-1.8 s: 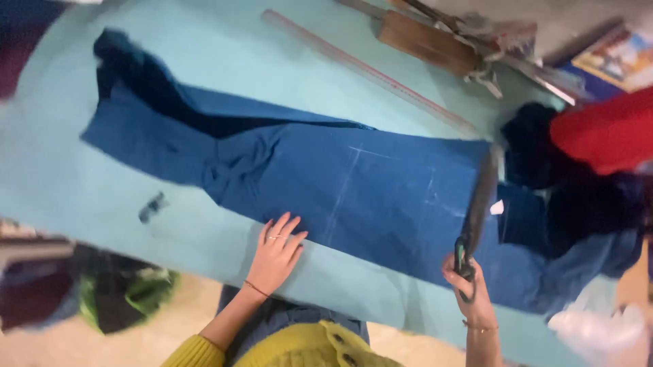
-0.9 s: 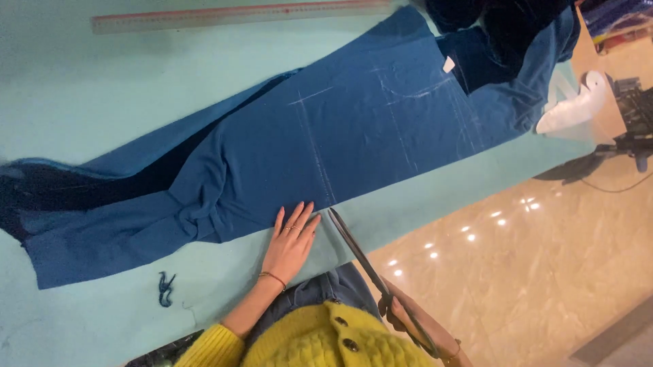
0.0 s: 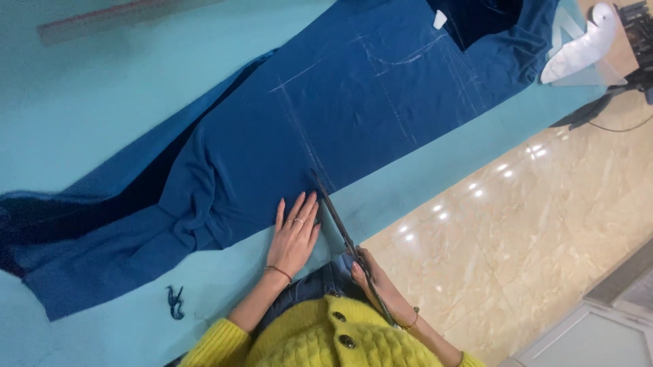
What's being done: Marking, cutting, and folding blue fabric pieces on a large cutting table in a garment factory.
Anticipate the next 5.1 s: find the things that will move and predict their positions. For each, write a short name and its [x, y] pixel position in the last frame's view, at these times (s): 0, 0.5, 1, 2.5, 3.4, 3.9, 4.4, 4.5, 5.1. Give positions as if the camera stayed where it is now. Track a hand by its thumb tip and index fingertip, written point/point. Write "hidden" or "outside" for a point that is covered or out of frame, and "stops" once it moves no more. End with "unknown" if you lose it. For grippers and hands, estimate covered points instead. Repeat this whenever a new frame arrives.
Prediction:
large black tailor's scissors: [352, 248] [360, 248] [354, 248] [348, 241] [325, 194] [319, 178] [311, 162] [309, 159] [308, 152]
right hand: [350, 266]/[345, 251] [363, 264]/[351, 253] [354, 266]/[349, 251] [347, 256]/[343, 247] [320, 199]/[331, 205] [316, 180]/[316, 194] [299, 167]/[322, 176] [301, 164]/[322, 173] [304, 156]/[307, 172]

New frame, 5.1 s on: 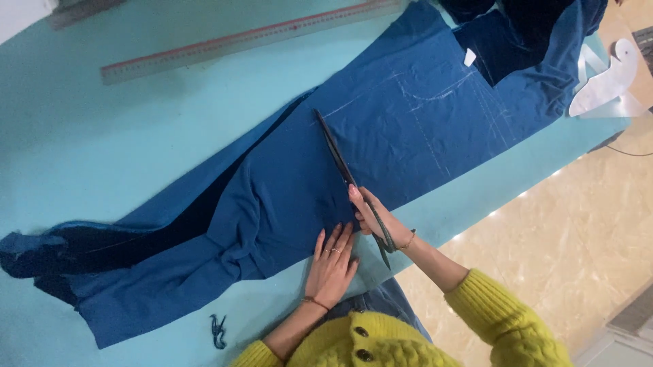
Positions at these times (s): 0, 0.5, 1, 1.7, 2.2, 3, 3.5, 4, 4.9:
large black tailor's scissors: [352, 186] [401, 223] [549, 234] [544, 211] [532, 210] [526, 203] [504, 200] [492, 188] [476, 168]
chalk-marked blue fabric: [322, 171] [322, 171] [322, 171] [322, 171] [322, 171] [322, 171] [327, 150] [337, 139] [349, 128]
left hand: [357, 260]/[352, 233] [361, 257]/[356, 234] [459, 217]/[462, 192] [495, 184]/[495, 157] [496, 183]/[496, 153] [491, 185]/[489, 154] [481, 173]/[482, 147] [475, 147]/[473, 135] [463, 112]/[472, 121]
right hand: [350, 190]/[349, 204] [410, 237]/[390, 243] [564, 242]/[526, 234] [555, 219]/[523, 218] [544, 216]/[512, 222] [534, 207]/[512, 219] [515, 198]/[483, 209] [501, 186]/[470, 197] [486, 163]/[453, 174]

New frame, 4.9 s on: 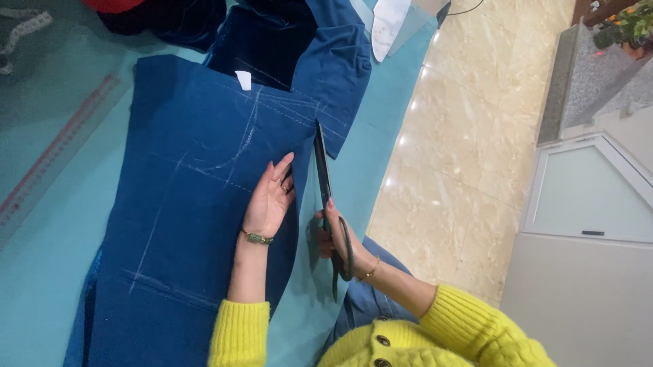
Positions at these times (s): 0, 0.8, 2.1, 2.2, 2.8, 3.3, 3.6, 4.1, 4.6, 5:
large black tailor's scissors: [326, 203] [312, 188] [310, 178] [312, 180] [382, 155] [401, 110] [396, 107] [389, 100] stops
chalk-marked blue fabric: [194, 229] [194, 228] [196, 229] [198, 230] [197, 247] [215, 257] stops
left hand: [272, 164]/[293, 153] [260, 161]/[287, 151] [256, 161]/[282, 150] [264, 165]/[283, 152] [299, 173]/[295, 160] [309, 143]/[303, 147] [305, 142]/[303, 123] [319, 136]/[303, 120] [316, 143]/[315, 119] [316, 143]/[314, 118]
right hand: [329, 199]/[313, 219] [312, 180]/[294, 201] [312, 168]/[297, 189] [316, 171]/[298, 192] [385, 144]/[378, 174] [406, 110]/[403, 127] [403, 103]/[393, 125] [399, 101]/[392, 120] [404, 104]/[404, 119] [398, 101]/[396, 120]

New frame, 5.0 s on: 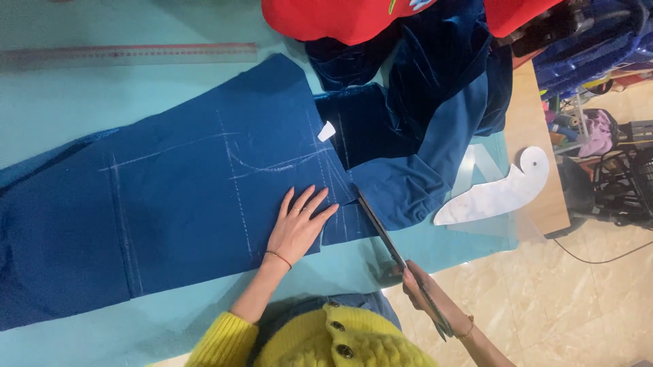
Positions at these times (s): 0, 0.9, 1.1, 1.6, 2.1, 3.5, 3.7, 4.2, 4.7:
large black tailor's scissors: [401, 263] [390, 244] [387, 238] [382, 227] [375, 218] [383, 220] [401, 206] [416, 128] [398, 96]
left hand: [318, 221]/[336, 206] [318, 221]/[336, 206] [319, 223]/[336, 206] [317, 218]/[336, 205] [317, 218]/[336, 205] [330, 219]/[332, 200] [350, 200]/[340, 179] [342, 174]/[336, 162] [349, 177]/[344, 169]
right hand: [399, 270]/[388, 277] [388, 250]/[384, 264] [385, 248]/[376, 252] [379, 235]/[374, 247] [371, 226]/[373, 241] [389, 227]/[382, 236] [401, 208]/[402, 227] [423, 128]/[405, 130] [412, 101]/[387, 109]

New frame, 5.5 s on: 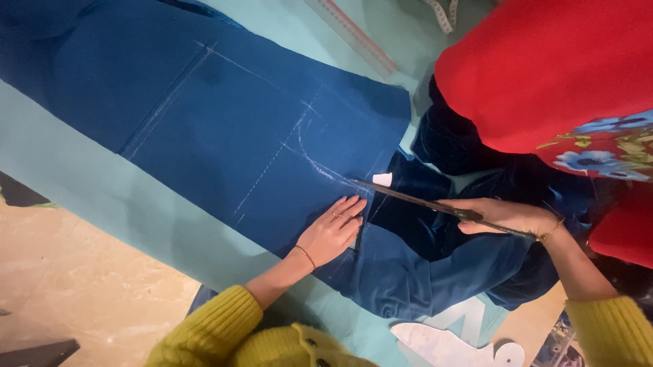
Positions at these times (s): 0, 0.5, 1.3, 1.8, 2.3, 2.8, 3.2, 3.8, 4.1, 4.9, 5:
large black tailor's scissors: [451, 211] [448, 212] [433, 211] [426, 212] [419, 214] [408, 219] [392, 222] [364, 222] [351, 226] [330, 226] [330, 227]
chalk-marked blue fabric: [214, 124] [214, 124] [214, 124] [214, 124] [214, 124] [214, 124] [214, 124] [208, 126] [205, 123] [204, 117] [201, 117]
left hand: [360, 226]/[359, 221] [358, 227]/[361, 221] [361, 227]/[363, 219] [362, 228]/[365, 221] [362, 229]/[363, 221] [364, 232]/[365, 220] [359, 253]/[365, 219] [349, 264]/[366, 226] [341, 273]/[361, 236] [300, 277]/[330, 248] [298, 279]/[329, 249]
right hand: [456, 229]/[434, 204] [452, 230]/[431, 205] [431, 226]/[420, 205] [424, 225]/[410, 201] [417, 229]/[412, 209] [408, 229]/[400, 213] [384, 231]/[383, 212] [355, 231]/[360, 216] [340, 234]/[350, 225] [314, 224]/[327, 234] [319, 223]/[325, 237]

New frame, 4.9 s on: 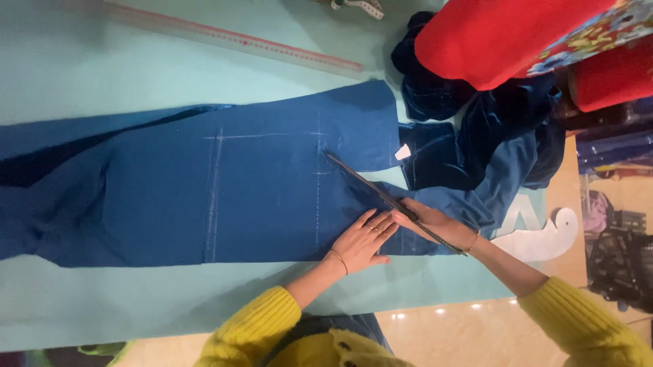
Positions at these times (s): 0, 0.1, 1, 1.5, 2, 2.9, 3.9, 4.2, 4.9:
large black tailor's scissors: [396, 205] [395, 206] [361, 218] [357, 213] [379, 212] [447, 198] [373, 206] [372, 210] [362, 221]
left hand: [391, 260]/[399, 223] [391, 261]/[399, 224] [388, 254]/[398, 227] [386, 252]/[396, 226] [387, 247]/[391, 219] [379, 184]/[380, 171] [351, 215]/[350, 215] [352, 213]/[347, 217] [321, 206]/[319, 217]
right hand: [390, 210]/[393, 214] [389, 207]/[394, 217] [364, 236]/[358, 217] [355, 227]/[362, 214] [381, 220]/[390, 215] [452, 205]/[437, 194] [382, 217]/[370, 229] [377, 220]/[368, 232] [363, 222]/[351, 229]

